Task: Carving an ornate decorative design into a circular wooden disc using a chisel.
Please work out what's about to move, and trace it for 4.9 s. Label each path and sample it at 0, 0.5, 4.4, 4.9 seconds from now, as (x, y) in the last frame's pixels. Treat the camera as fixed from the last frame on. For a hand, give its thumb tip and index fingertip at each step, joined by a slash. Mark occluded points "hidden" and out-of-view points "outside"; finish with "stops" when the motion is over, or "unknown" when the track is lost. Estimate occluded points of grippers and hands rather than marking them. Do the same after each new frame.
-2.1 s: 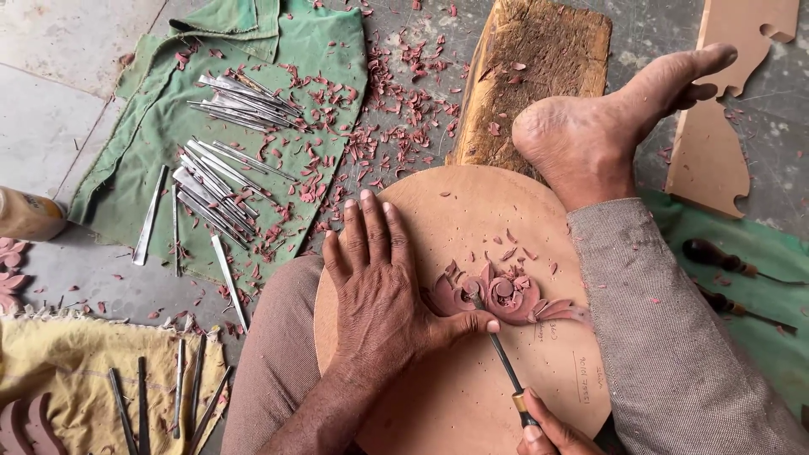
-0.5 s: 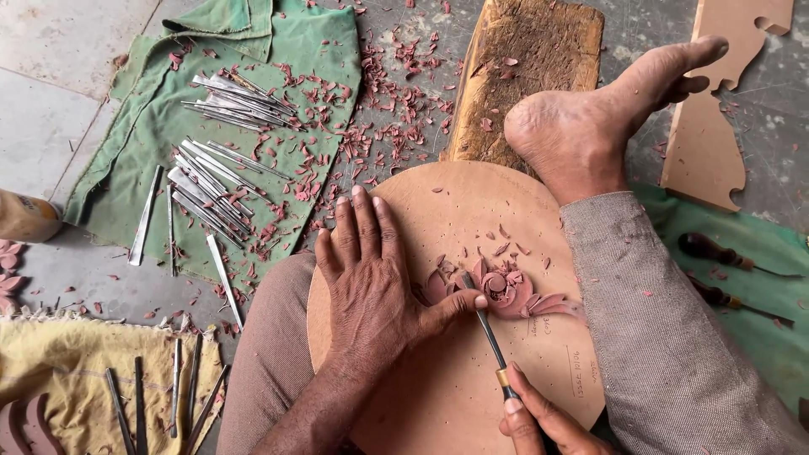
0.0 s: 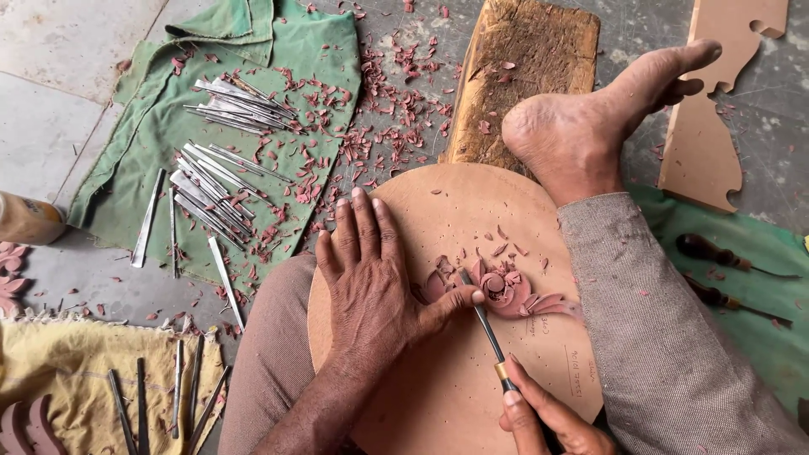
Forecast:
chisel with black handle and brass ferrule: (499, 356) (506, 360) hidden (514, 367)

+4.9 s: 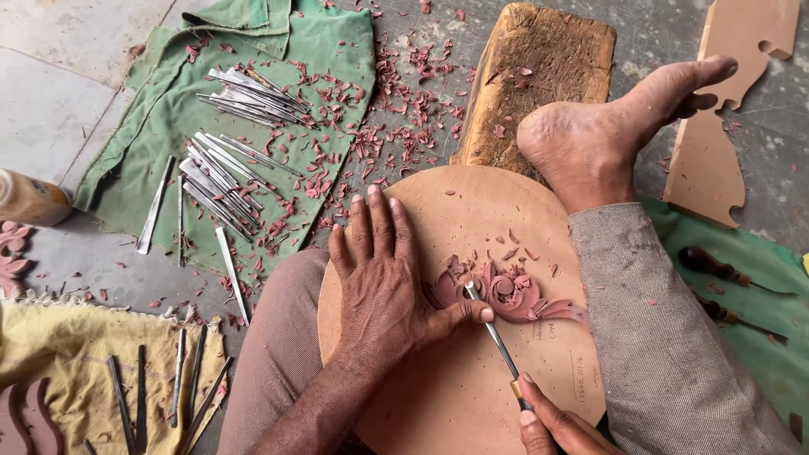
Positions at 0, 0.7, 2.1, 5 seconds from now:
chisel with black handle and brass ferrule: (512, 370) (513, 370) (519, 398) (529, 393)
round wooden disc with reddish carved ornament: (463, 315) (456, 317) (459, 340) (458, 339)
left hand: (490, 320)/(386, 202) (487, 317)/(383, 203) (493, 361)/(388, 216) (493, 341)/(390, 216)
right hand: (526, 413)/(526, 379) (526, 418)/(526, 382) (540, 452)/(538, 410) (545, 441)/(543, 401)

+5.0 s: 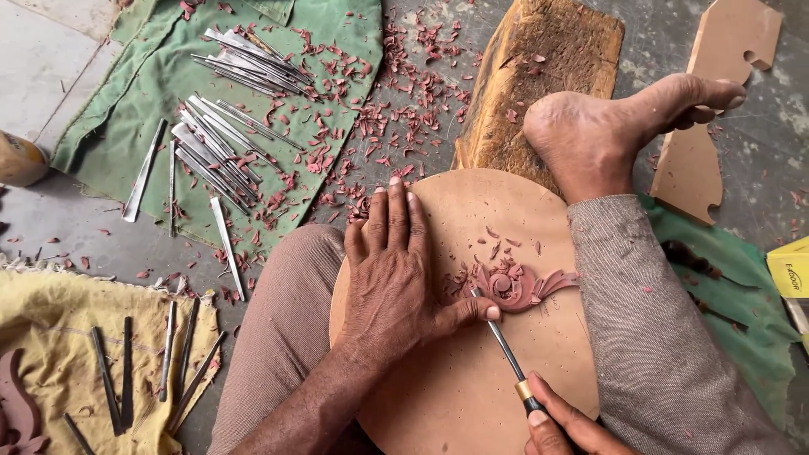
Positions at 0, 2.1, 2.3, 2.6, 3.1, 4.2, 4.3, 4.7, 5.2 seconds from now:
left hand: (498, 320)/(404, 195) (498, 332)/(406, 191) (498, 328)/(407, 193) (495, 325)/(406, 194) (493, 323)/(403, 193) (502, 342)/(397, 205) (502, 338)/(398, 205) (498, 325)/(398, 207) (497, 323)/(399, 207)

